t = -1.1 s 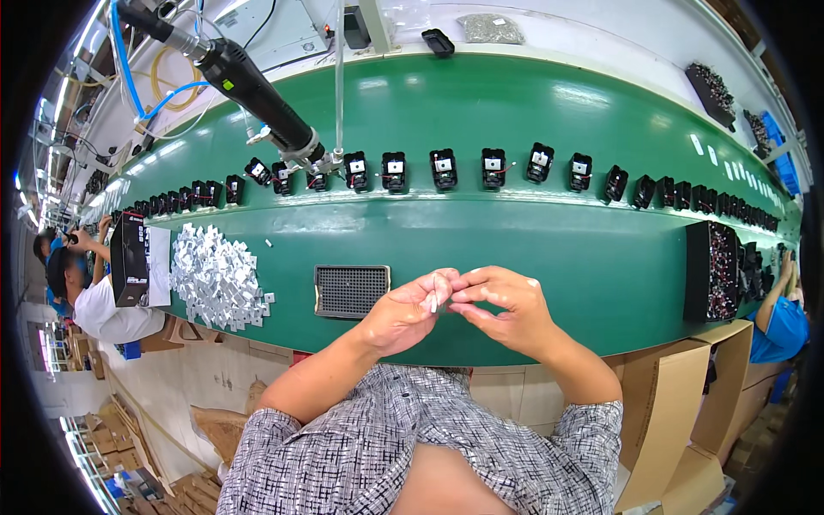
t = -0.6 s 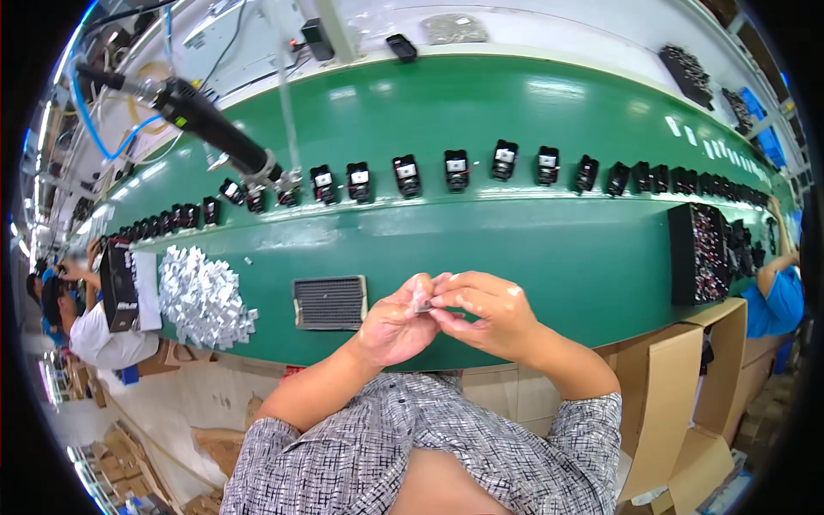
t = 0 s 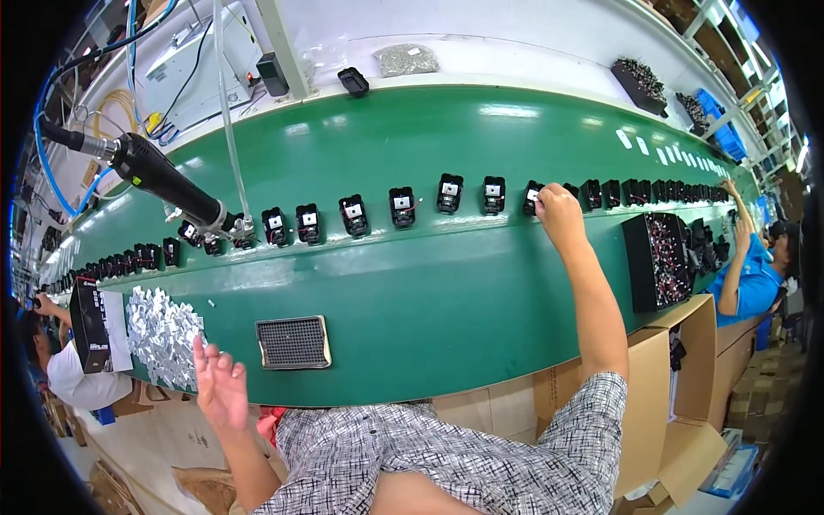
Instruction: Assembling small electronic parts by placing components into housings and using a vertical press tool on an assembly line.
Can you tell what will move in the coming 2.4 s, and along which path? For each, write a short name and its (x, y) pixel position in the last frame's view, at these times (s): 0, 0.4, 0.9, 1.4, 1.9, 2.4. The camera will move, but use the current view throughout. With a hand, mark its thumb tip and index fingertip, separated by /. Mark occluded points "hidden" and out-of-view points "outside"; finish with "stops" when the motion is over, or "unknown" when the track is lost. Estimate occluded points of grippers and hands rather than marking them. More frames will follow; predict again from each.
small square metal plate: (533, 194) (535, 194) (516, 194) stops
left hand: (211, 369)/(196, 337) (187, 387)/(178, 356) (214, 336)/(212, 317) (189, 261)/(181, 238) (197, 253)/(191, 219) (170, 276)/(160, 235)
right hand: (542, 202)/(542, 201) (544, 198)/(543, 198) (217, 446)/(207, 444) (148, 424)/(147, 419) (175, 441)/(171, 433) (318, 386)/(304, 372)

